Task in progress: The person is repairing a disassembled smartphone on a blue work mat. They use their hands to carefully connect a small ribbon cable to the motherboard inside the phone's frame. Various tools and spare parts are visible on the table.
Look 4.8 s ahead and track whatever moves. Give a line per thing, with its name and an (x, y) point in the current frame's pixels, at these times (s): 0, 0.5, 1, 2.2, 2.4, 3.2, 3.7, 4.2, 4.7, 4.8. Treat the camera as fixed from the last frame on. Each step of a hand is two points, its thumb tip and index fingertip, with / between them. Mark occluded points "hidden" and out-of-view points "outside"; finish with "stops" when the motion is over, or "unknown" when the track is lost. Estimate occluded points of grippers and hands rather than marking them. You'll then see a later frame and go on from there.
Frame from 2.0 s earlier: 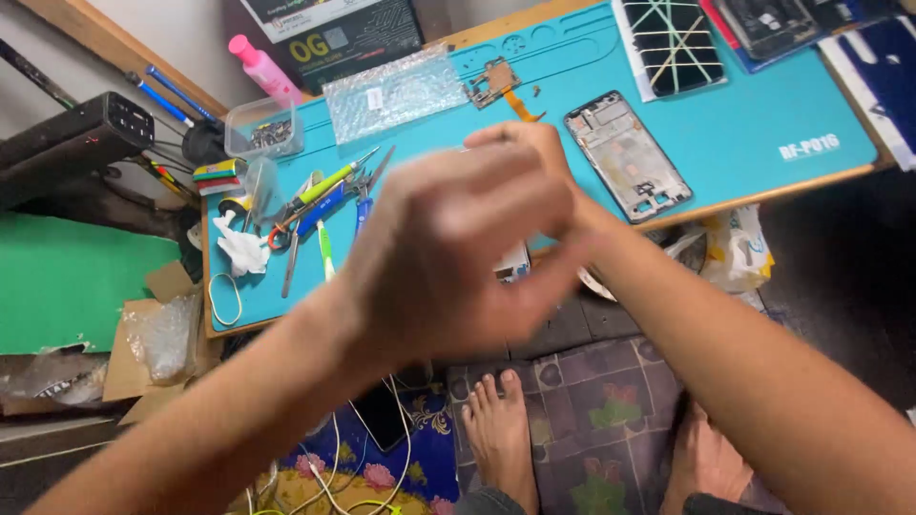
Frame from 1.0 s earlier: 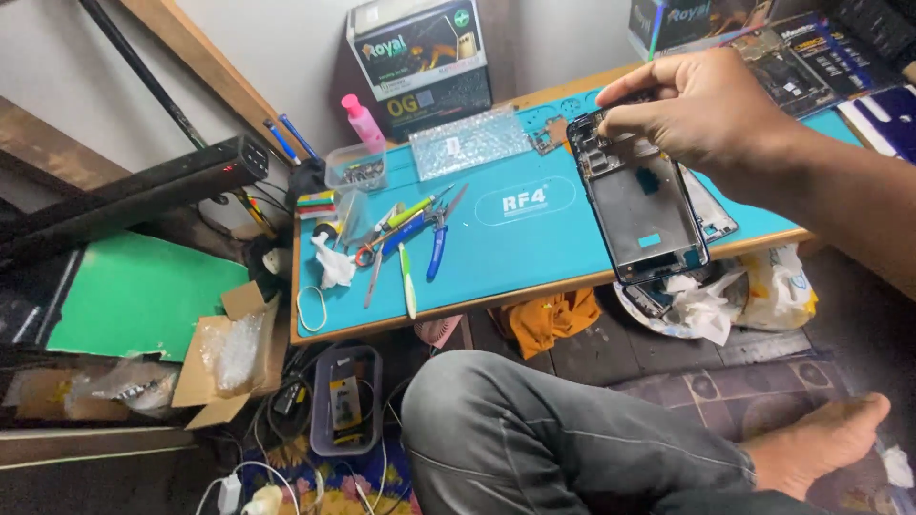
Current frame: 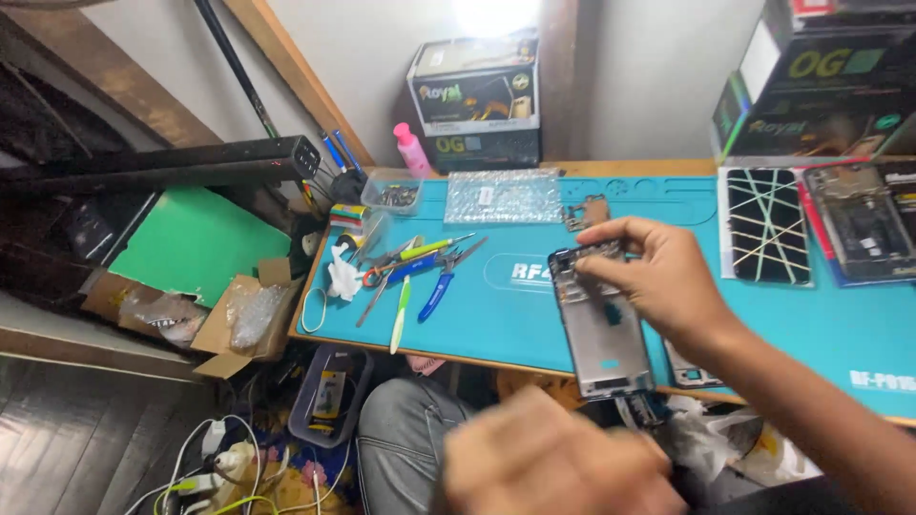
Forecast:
blue-edged smartphone frame: (600, 320) (571, 311) (563, 298) stops
left hand: (612, 402)/(614, 380) (549, 281)/(548, 247) (535, 266)/(540, 241) stops
right hand: (579, 259)/(578, 241) (562, 268)/(569, 239) (554, 262)/(559, 239) (555, 267)/(561, 251) (555, 268)/(560, 251) (568, 283)/(563, 256) (556, 272)/(553, 248) (555, 272)/(554, 248) stops

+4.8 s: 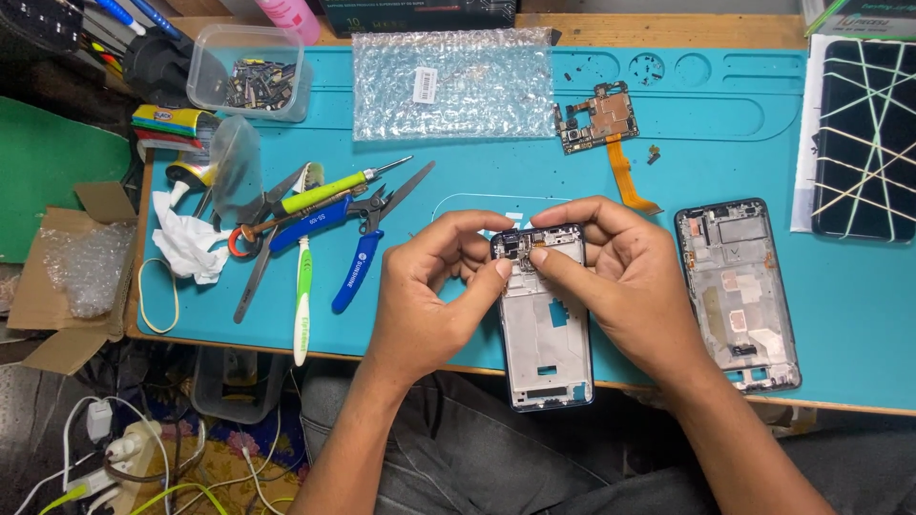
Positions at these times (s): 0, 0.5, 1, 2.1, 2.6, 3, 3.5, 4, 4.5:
blue-edged smartphone frame: (544, 316) (559, 331) (570, 336) (552, 330) (563, 334) (566, 334) (553, 330) (549, 310) (549, 312)

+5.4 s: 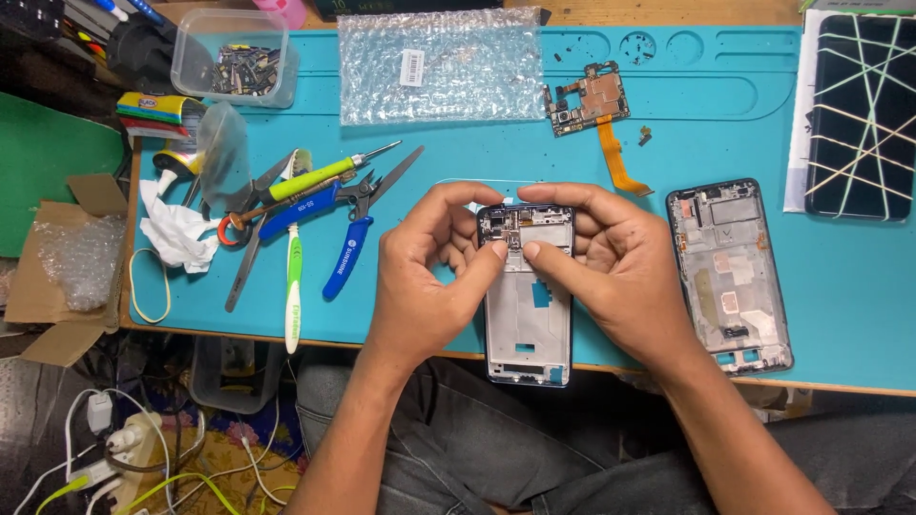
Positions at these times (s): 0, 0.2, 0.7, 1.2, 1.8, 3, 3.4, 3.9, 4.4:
blue-edged smartphone frame: (527, 296) (526, 296) (527, 297) (524, 298) (526, 297) (538, 297) (554, 302) (559, 308) (555, 309)
left hand: (501, 242)/(501, 205) (500, 242)/(501, 206) (500, 245)/(501, 210) (499, 246)/(500, 211) (501, 246)/(500, 213) (487, 238)/(496, 210) (485, 226)/(494, 231) (496, 229)/(490, 252) (495, 222)/(490, 246)

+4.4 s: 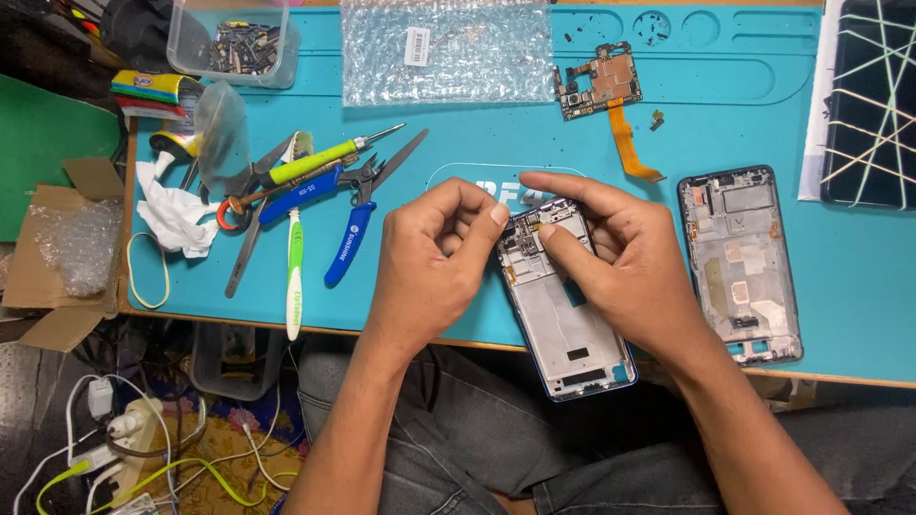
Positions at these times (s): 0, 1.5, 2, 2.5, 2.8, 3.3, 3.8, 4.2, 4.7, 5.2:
blue-edged smartphone frame: (564, 298) (564, 288) (570, 296) (573, 301) (563, 297) (547, 284) (561, 292) (560, 298) (554, 292) (544, 284)
left hand: (503, 208)/(497, 232) (513, 222)/(518, 170) (510, 226)/(522, 187) (512, 231)/(523, 199) (513, 233)/(521, 197) (509, 226)/(515, 193) (505, 206)/(503, 221) (499, 211)/(502, 228) (490, 191)/(490, 196) (525, 232)/(532, 225)
right hand: (542, 227)/(524, 178) (556, 202)/(542, 162) (552, 208)/(535, 172) (552, 213)/(536, 174) (549, 212)/(536, 173) (541, 223)/(537, 173) (540, 229)/(524, 182) (539, 236)/(515, 188) (542, 222)/(532, 179) (549, 214)/(545, 171)

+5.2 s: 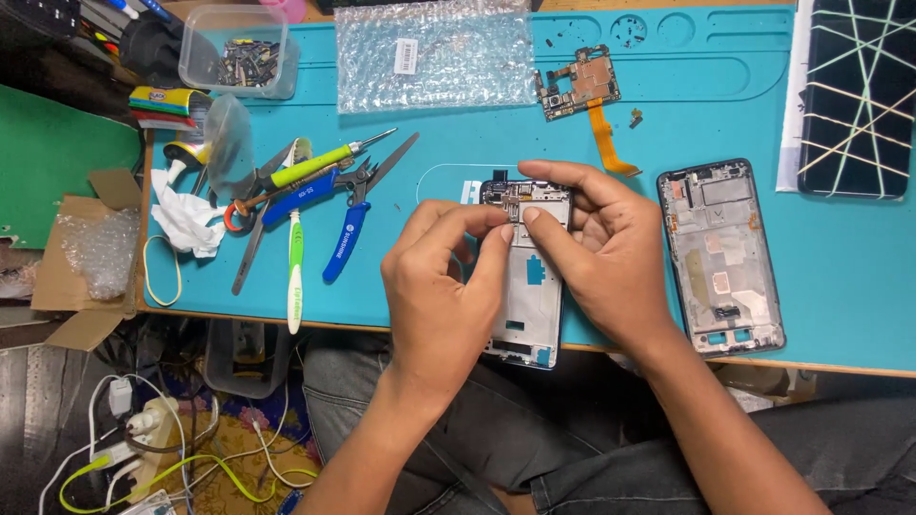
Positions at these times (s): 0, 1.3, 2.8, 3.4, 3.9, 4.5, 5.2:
left hand: (502, 225)/(508, 218) (496, 225)/(503, 226) (500, 235)/(493, 231) (502, 234)/(486, 234) (499, 232)/(483, 214) (510, 223)/(510, 212) (521, 232)/(523, 215)
right hand: (526, 209)/(522, 168) (525, 215)/(517, 174) (528, 218)/(515, 180) (527, 217)/(514, 180) (529, 214)/(519, 177) (536, 202)/(533, 165) (549, 207)/(549, 159)

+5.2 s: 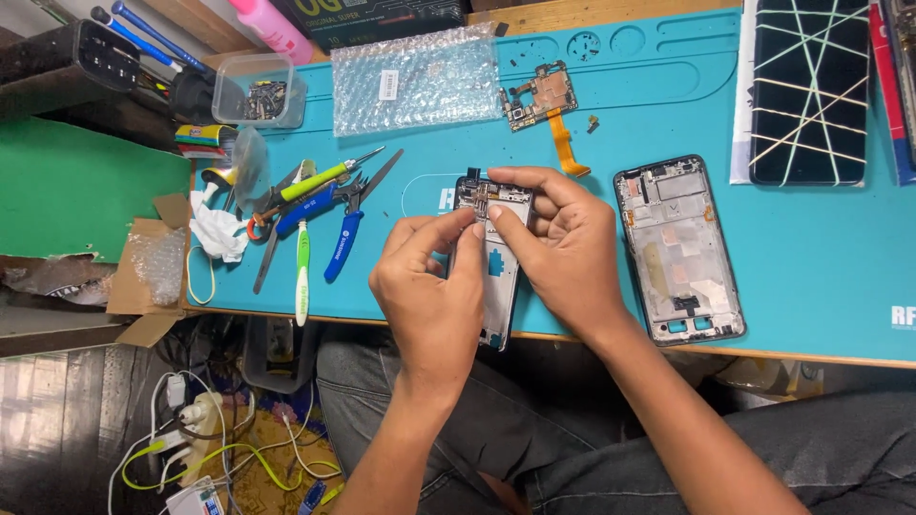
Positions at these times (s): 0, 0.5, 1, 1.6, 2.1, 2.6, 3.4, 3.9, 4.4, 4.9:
blue-edged smartphone frame: (488, 265) (490, 264) (490, 265) (493, 273) (506, 285) (508, 288) (503, 283) stops
left hand: (473, 229)/(472, 213) (477, 232)/(480, 218) (482, 227)/(472, 214) (453, 230)/(458, 205) (437, 207)/(457, 184) (441, 216)/(460, 199) (451, 203)/(458, 209) (452, 204)/(459, 210) (452, 212)/(463, 215) (461, 231)/(465, 200)
right hand: (500, 206)/(497, 165) (499, 206)/(493, 165) (498, 209)/(493, 168) (501, 209)/(493, 169) (503, 217)/(487, 177) (502, 221)/(488, 184) (484, 219)/(464, 178) (489, 224)/(466, 187) (489, 226)/(461, 188) (491, 219)/(465, 180)

